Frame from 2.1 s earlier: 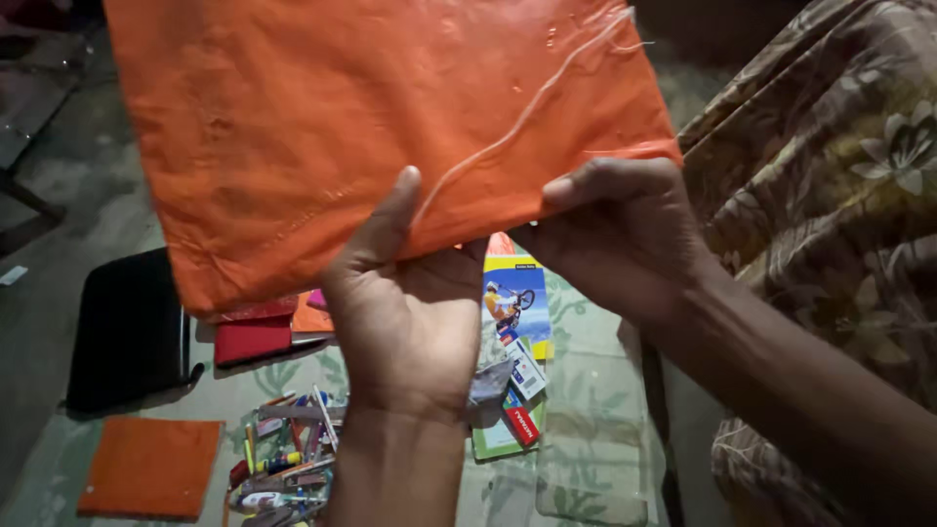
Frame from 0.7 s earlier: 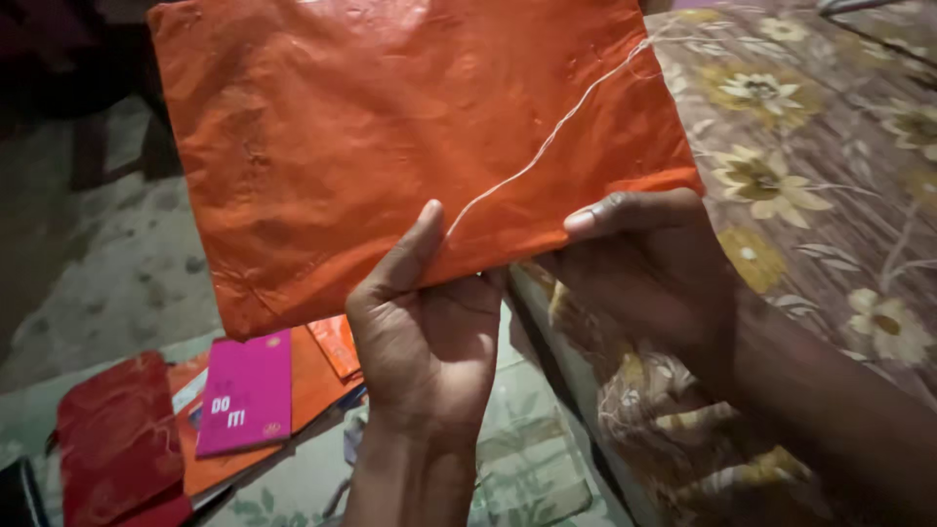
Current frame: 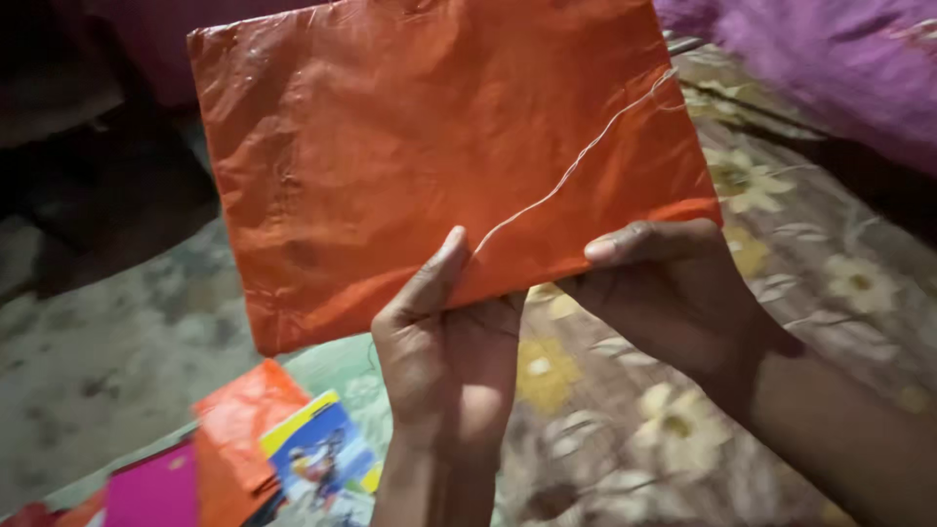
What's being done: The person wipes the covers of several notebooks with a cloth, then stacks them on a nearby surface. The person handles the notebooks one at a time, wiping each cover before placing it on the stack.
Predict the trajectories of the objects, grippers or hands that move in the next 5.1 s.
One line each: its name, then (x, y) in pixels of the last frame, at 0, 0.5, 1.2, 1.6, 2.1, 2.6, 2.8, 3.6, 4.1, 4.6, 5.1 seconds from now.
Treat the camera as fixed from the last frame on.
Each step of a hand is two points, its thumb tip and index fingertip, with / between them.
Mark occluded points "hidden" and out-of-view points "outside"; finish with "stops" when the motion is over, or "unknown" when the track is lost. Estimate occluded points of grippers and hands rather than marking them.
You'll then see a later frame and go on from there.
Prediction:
orange-covered notebook: (451, 151) (640, 35) outside outside outside outside outside outside outside outside outside
left hand: (442, 242)/(464, 221) (596, 137)/(610, 113) (714, 63)/(720, 58) outside outside outside outside outside outside outside outside
right hand: (598, 248)/(560, 171) (824, 157)/(773, 139) (928, 27)/outside outside outside outside outside outside outside outside outside

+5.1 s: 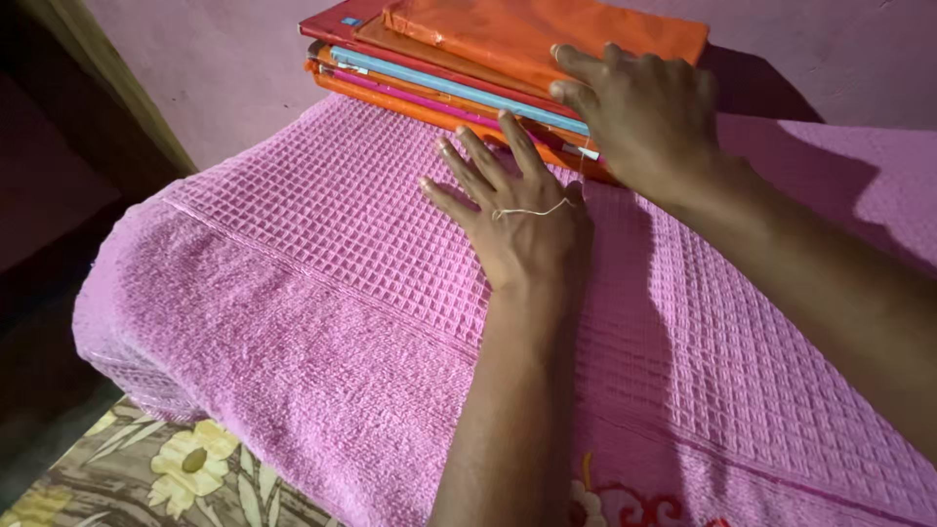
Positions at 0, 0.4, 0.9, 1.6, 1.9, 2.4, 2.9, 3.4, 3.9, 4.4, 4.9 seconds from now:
orange-covered notebook: (545, 32) (536, 31) (538, 60) (538, 60) (538, 60) (538, 60) (538, 60) hidden hidden hidden hidden
left hand: (574, 183)/(495, 111) (562, 179)/(493, 129) (542, 194)/(509, 130) (617, 319)/(573, 183) (648, 419)/(607, 257) outside/(510, 477) unknown
right hand: (558, 92)/(565, 49) (554, 130)/(570, 46) (661, 187)/(599, 75) (610, 337)/(590, 171) (659, 414)/(618, 240) outside/(549, 460) unknown

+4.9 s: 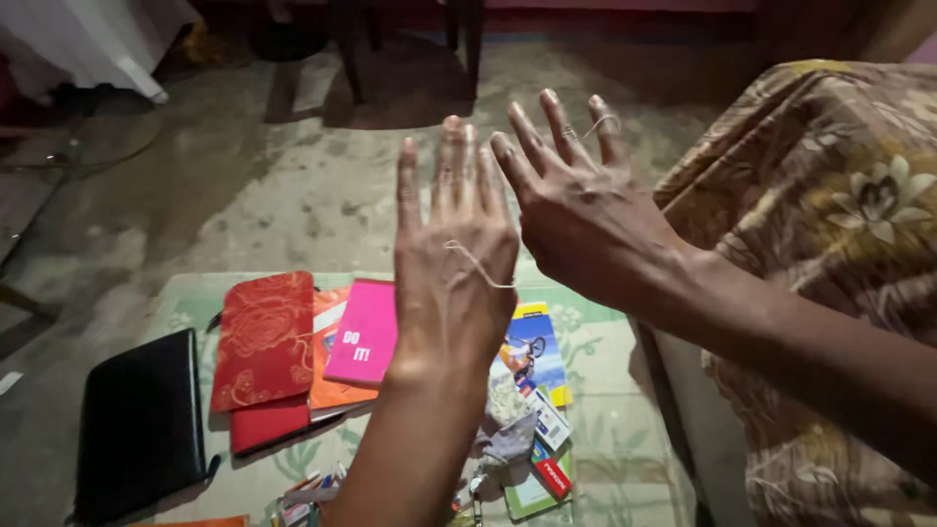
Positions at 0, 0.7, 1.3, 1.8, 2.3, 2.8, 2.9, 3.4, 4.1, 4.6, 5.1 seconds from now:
pink "DO IT!" notebook: (369, 332) (369, 332) (369, 332) (369, 332) (369, 332) (369, 332) (369, 332) (369, 332) (336, 291) (356, 319) (335, 379)
left hand: (486, 225)/(481, 136) (392, 312)/(377, 226) (317, 393)/(297, 303) (320, 416)/(298, 357) (328, 423)/(286, 375) (318, 434)/(296, 385) (325, 424)/(304, 381) (333, 448)/(297, 413) (330, 445)/(328, 446) (332, 440)/(327, 431) (332, 471)/(326, 450)
right hand: (538, 215)/(504, 130) (480, 293)/(440, 224) (384, 352)/(331, 292) (337, 423)/(312, 348) (368, 417)/(318, 390) (371, 416)/(314, 390) (364, 423)/(310, 398) (399, 384)/(380, 379) (351, 386)/(334, 344) (363, 398)/(354, 386) (369, 452)/(321, 440)

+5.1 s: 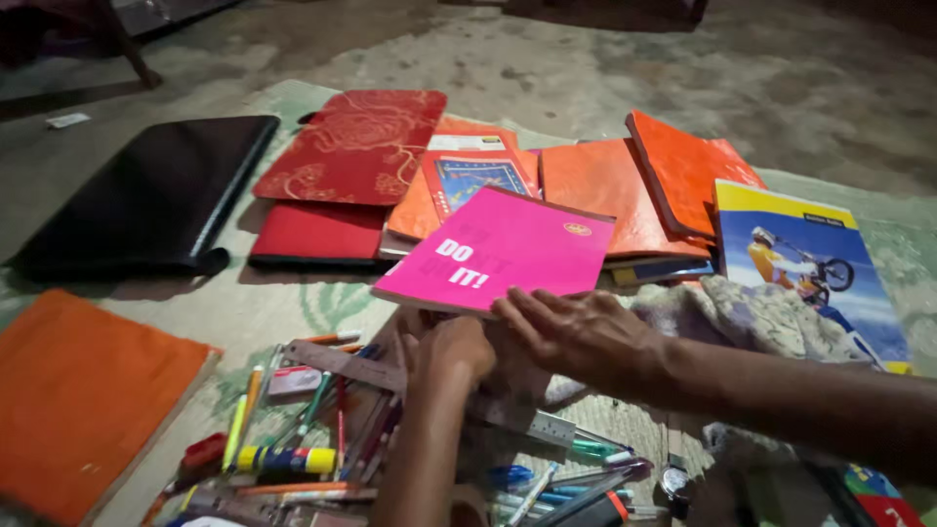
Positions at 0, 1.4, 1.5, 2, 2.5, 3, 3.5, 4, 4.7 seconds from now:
pink "DO IT!" notebook: (501, 252) (618, 285) (619, 289) (613, 277) (630, 277) (676, 273) (684, 297) (639, 285) (598, 256)
grey-lilac wiping cloth: (739, 334) (739, 334) (754, 381) (751, 366) (656, 280) (646, 224) (621, 293) (712, 244) (711, 287)
left hand: (484, 352)/(472, 330) (536, 327)/(526, 300) (541, 332)/(531, 310) (536, 335)/(521, 306) (551, 331)/(555, 312) (576, 331)/(562, 301) (578, 345)/(557, 294) (550, 339)/(539, 311) (533, 331)/(521, 297)
right hand: (557, 334)/(503, 293) (747, 428)/(680, 328) (750, 421)/(682, 337) (753, 380)/(715, 332) (681, 268)/(648, 213) (606, 248)/(588, 191) (534, 347)/(496, 287) (651, 232)/(655, 174) (635, 235)/(618, 221)

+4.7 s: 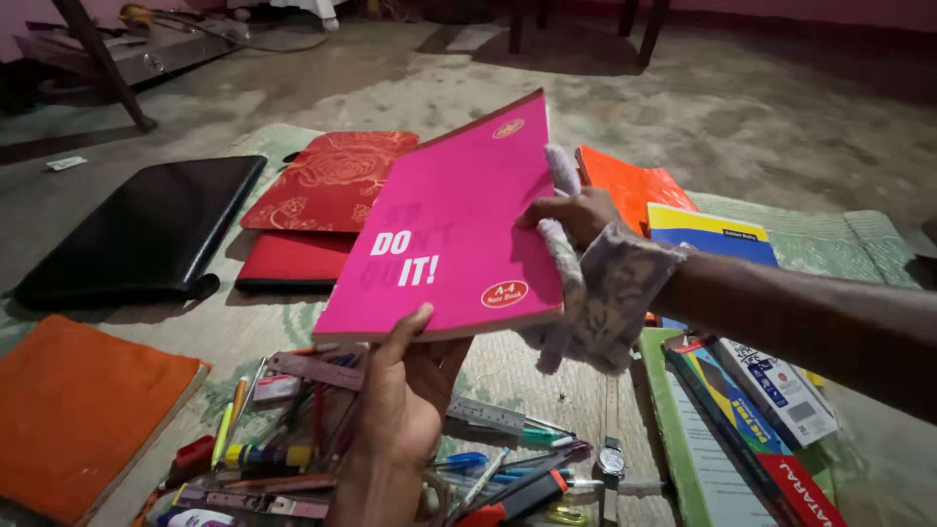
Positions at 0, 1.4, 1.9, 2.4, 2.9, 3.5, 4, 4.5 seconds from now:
pink "DO IT!" notebook: (457, 234) (439, 255) (496, 250) (462, 230) (453, 237) (408, 264) (468, 278) (503, 308)
grey-lilac wiping cloth: (603, 278) (532, 251) (513, 232) (547, 244) (549, 246) (601, 391) stops
left hand: (425, 313)/(422, 286) (393, 267)/(429, 238) (446, 265)/(478, 239) (421, 248)/(458, 220) (392, 265)/(435, 238) (297, 291)/(336, 269) (311, 266)/(358, 248) (379, 266)/(396, 270)
right hand: (539, 235)/(524, 223) (506, 271)/(474, 187) (468, 266)/(423, 212) (490, 269)/(457, 216) (474, 213)/(465, 186) (607, 257)/(569, 244) (558, 169)/(543, 198) (523, 226)/(520, 209)

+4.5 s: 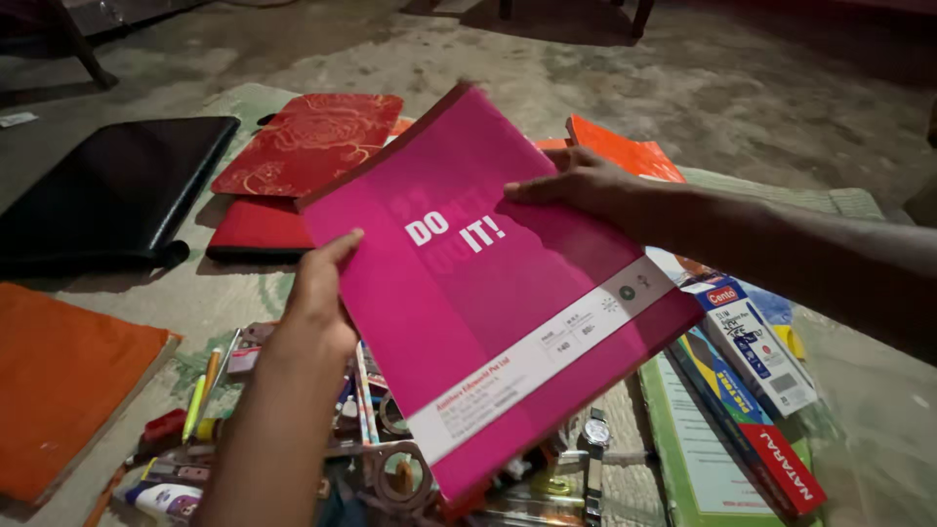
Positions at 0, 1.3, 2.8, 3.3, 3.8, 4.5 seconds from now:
pink "DO IT!" notebook: (490, 278) (493, 173) (738, 50) outside outside hidden
left hand: (359, 231)/(379, 236) (462, 248)/(467, 226) (687, 182)/(652, 148) outside unknown
right hand: (513, 192)/(512, 173) (597, 149)/(585, 166) outside/(864, 68) outside outside unknown

